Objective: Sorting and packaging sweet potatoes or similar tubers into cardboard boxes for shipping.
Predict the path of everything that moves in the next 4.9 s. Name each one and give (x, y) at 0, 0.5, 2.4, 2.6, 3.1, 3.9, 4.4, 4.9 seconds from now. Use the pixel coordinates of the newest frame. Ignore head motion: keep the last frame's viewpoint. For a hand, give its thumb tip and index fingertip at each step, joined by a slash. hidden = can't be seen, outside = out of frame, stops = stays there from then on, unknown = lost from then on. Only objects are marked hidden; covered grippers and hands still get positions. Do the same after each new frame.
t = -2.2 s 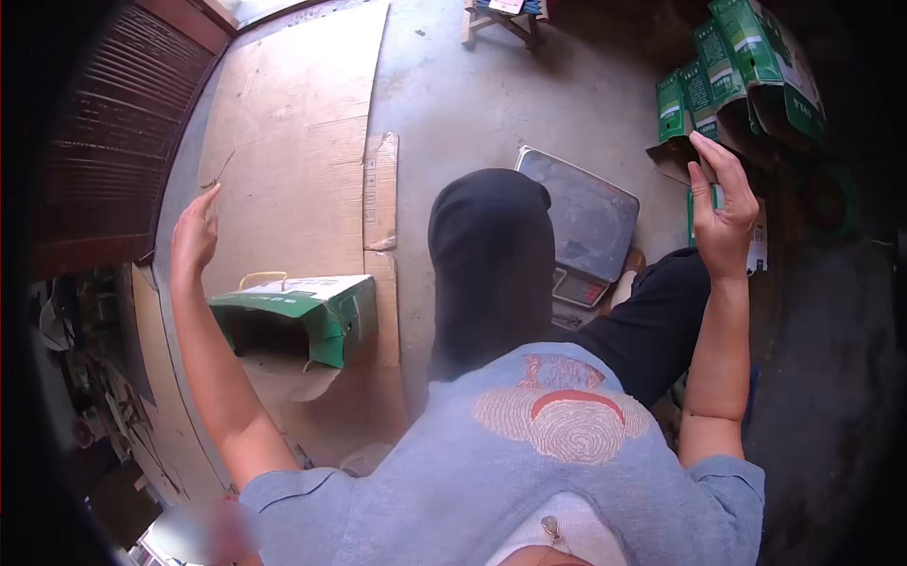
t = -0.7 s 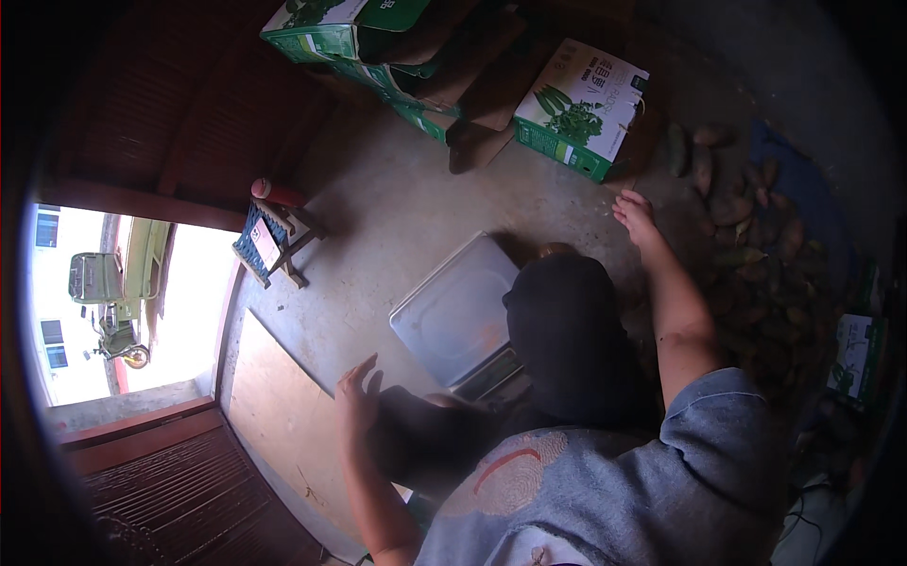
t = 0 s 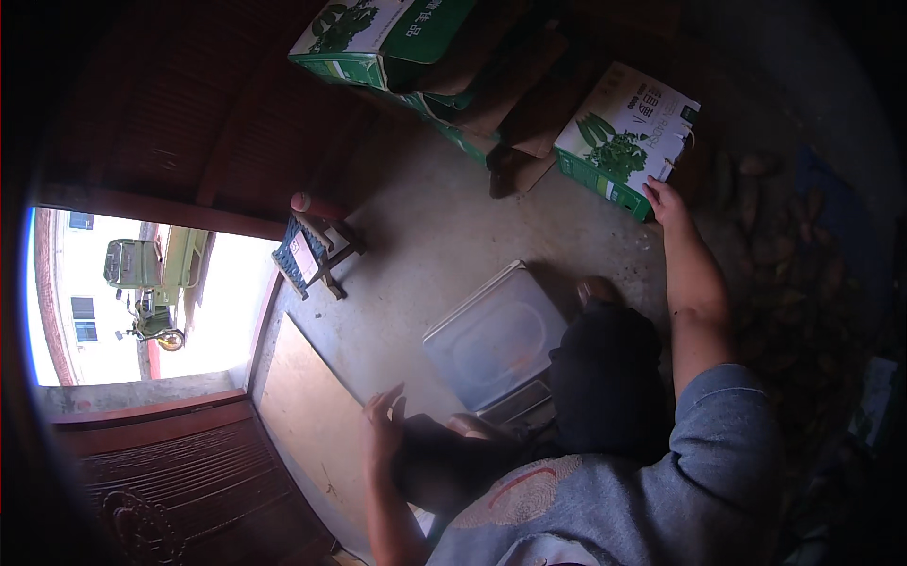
green and white cardboard box with rope handle: (626, 139) (650, 160) (461, 352) stops
left hand: (402, 400)/(401, 385) (377, 380)/(375, 365) (432, 436)/(431, 417) (451, 429)/(451, 413) (462, 423)/(463, 408) (377, 424)/(346, 400) (335, 385)/(322, 369) (335, 378)/(329, 363)
right hand: (649, 173)/(650, 172) (693, 157)/(697, 156) (732, 309)/(727, 301) (724, 347)/(722, 340) (692, 384)/(698, 370) (497, 376)/(455, 321) (469, 389)/(464, 371) (449, 407)/(438, 386)

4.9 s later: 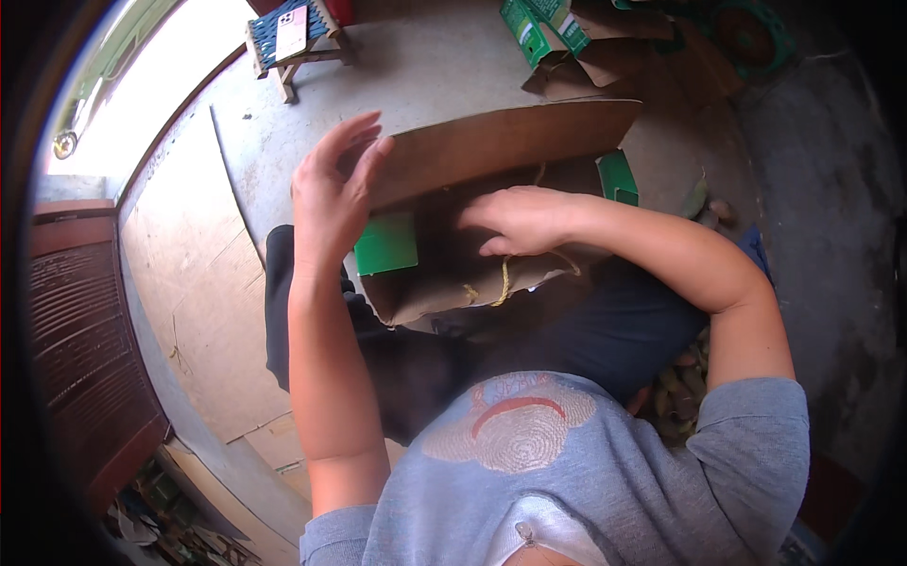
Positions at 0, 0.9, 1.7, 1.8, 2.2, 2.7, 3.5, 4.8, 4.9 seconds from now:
left hand: (385, 139)/(376, 118) (246, 197)/(240, 179) (238, 229)/(236, 219) (241, 230)/(238, 220) (257, 226)/(255, 210) (357, 115)/(352, 91) (416, 164)/(407, 149) (270, 207)/(278, 199) (282, 231)/(283, 224)
right hand: (489, 252)/(471, 223) (603, 362)/(605, 358) (602, 313)/(606, 318) (607, 304)/(612, 307) (636, 299)/(642, 295) (764, 251)/(807, 242) (450, 246)/(419, 217) (675, 300)/(681, 286) (668, 305)/(673, 291)

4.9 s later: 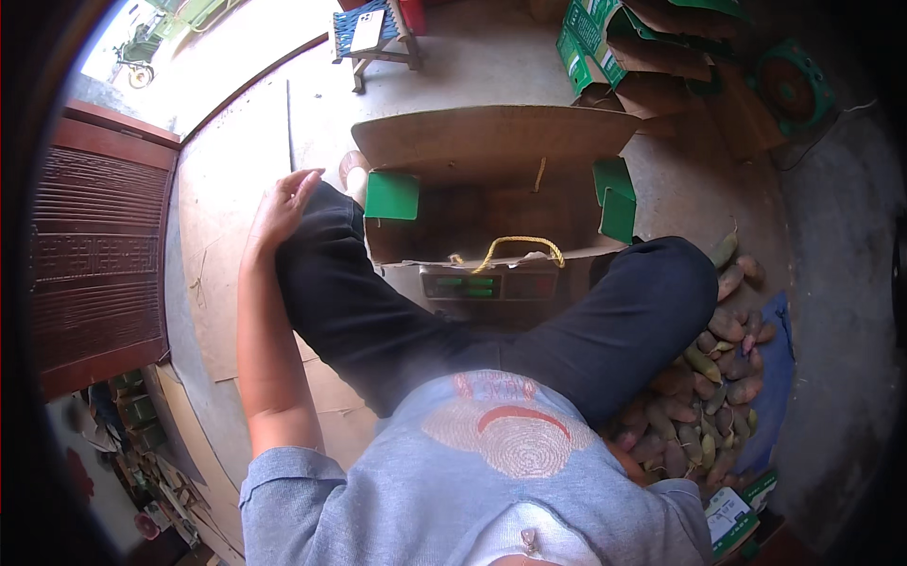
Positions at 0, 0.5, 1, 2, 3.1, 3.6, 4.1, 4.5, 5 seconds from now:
long green tuber: hidden hidden hidden (561, 177) (512, 208) stops
left hand: (318, 174)/(321, 173) (328, 185)/(329, 182) (328, 184)/(331, 177) (434, 121)/(431, 109) (422, 115)/(423, 107) (319, 87)/(326, 77) (280, 153)/(289, 148) (295, 161)/(302, 162) (351, 94)/(360, 86)
right hand: (670, 343)/(678, 330) (650, 356)/(657, 341) (651, 360)/(656, 344) (574, 182)/(567, 116) (690, 181)/(683, 158) (690, 360)/(700, 340) (619, 391)/(634, 363) (600, 392)/(611, 370) (685, 342)/(693, 335)

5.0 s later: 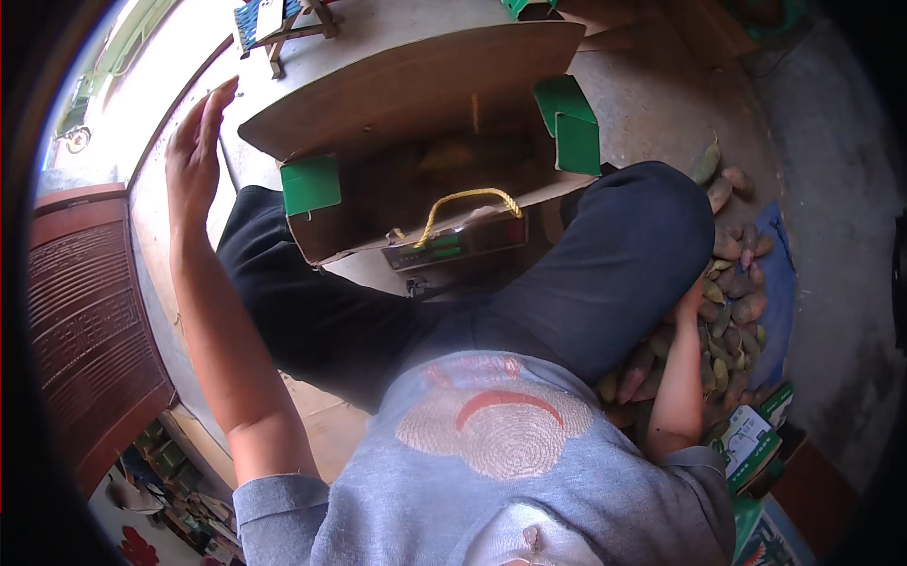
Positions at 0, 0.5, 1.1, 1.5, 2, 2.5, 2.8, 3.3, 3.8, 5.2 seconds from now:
left hand: (213, 103)/(228, 88) (302, 106)/(299, 93) (298, 106)/(295, 94) (260, 94)/(277, 82) (211, 102)/(227, 81) (185, 142)/(189, 134) (196, 138)/(203, 128) (222, 73)/(239, 58) (287, 123)/(288, 100) (197, 115)/(196, 90)
right hand: (676, 266)/(683, 257) (559, 167)/(527, 75) (472, 144)/(447, 115) (782, 149)/(787, 130) (638, 306)/(641, 302) (594, 366)/(608, 342) (602, 362)/(613, 341) (693, 267)/(716, 247) (524, 145)/(456, 80) (716, 306)/(718, 311)

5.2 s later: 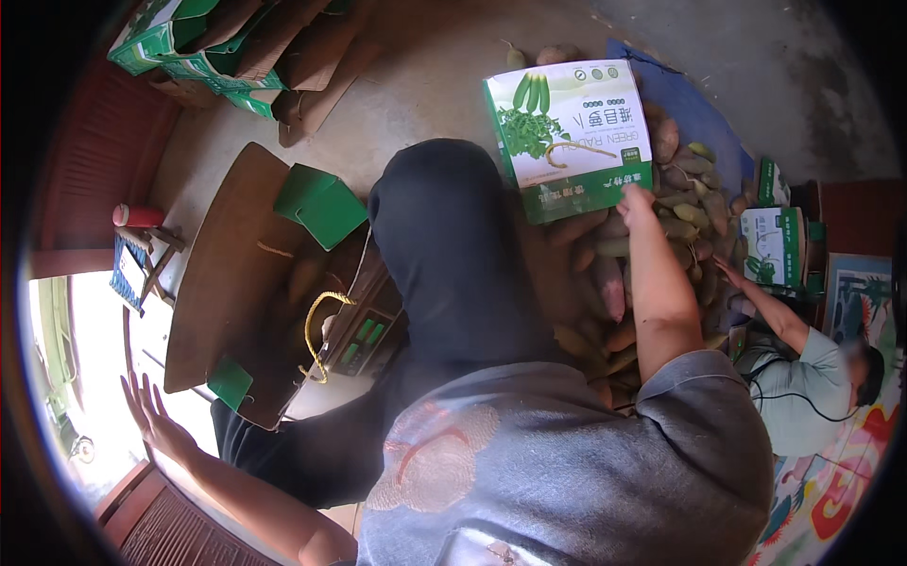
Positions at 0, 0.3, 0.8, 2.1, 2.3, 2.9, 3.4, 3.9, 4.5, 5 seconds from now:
green and white radish-print box: (570, 137) (567, 139) (543, 101) (410, 95) stops
large tapered brown sweet potato: hidden hidden hidden (632, 278) (627, 267) (592, 208) (491, 76) (304, 268) hidden hidden
left hand: (136, 389)/(124, 373) (140, 408)/(133, 393) (143, 400)/(135, 386) (155, 420)/(151, 406) (171, 428)/(166, 415) (144, 406)/(137, 390) (167, 350)/(159, 331) (176, 352)/(167, 341) (156, 362)/(153, 342) (138, 393)/(134, 372)
right hand: (623, 181)/(631, 181) (572, 199)/(576, 205) (579, 46)/(577, 47) (593, 287)/(595, 273) (626, 273)/(637, 247) (624, 277)/(634, 247) (514, 112)/(528, 18) (293, 277)/(260, 290) (539, 61)/(522, 57) (619, 252)/(617, 248)

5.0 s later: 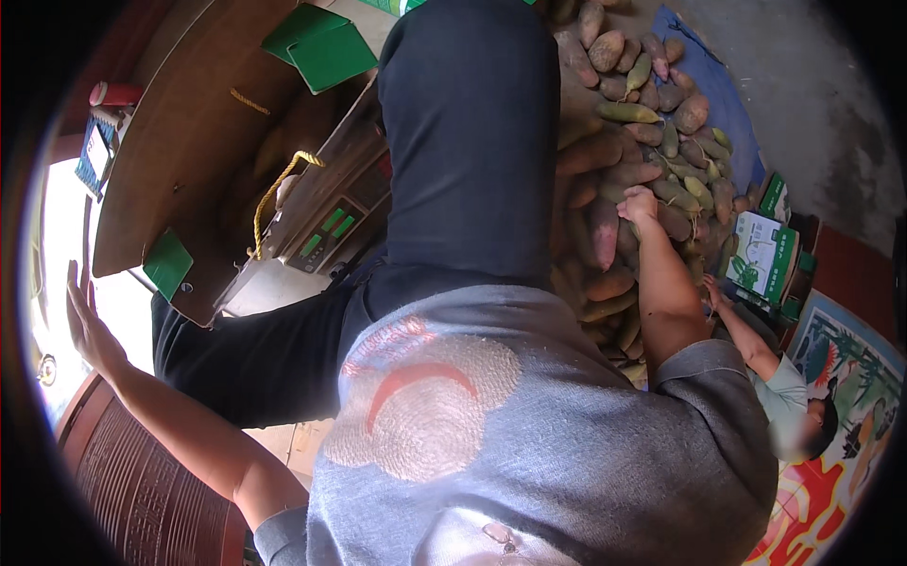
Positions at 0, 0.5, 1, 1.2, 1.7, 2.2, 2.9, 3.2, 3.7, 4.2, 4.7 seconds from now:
purple-tipped sweet potato: (604, 233) (604, 233) (600, 223) (606, 234) (654, 39) (241, 168) stops
left hand: (73, 277)/(75, 252) (112, 303)/(110, 289) (101, 299)/(98, 284) (82, 280)/(79, 261) (115, 231)/(108, 211) (121, 218)/(115, 209) (120, 231)/(116, 217) (82, 270)/(81, 244) (85, 281)/(79, 261) (86, 281)/(82, 266) (82, 304)/(80, 291)
right hand: (631, 198)/(629, 194) (593, 232)/(606, 233) (589, 233)/(600, 235) (606, 230)/(615, 225) (683, 93)/(697, 39) (267, 157)/(234, 118) (233, 7)/(198, 1) outside (547, 181)/(542, 175) (607, 191)/(608, 173) (611, 195)/(611, 166)

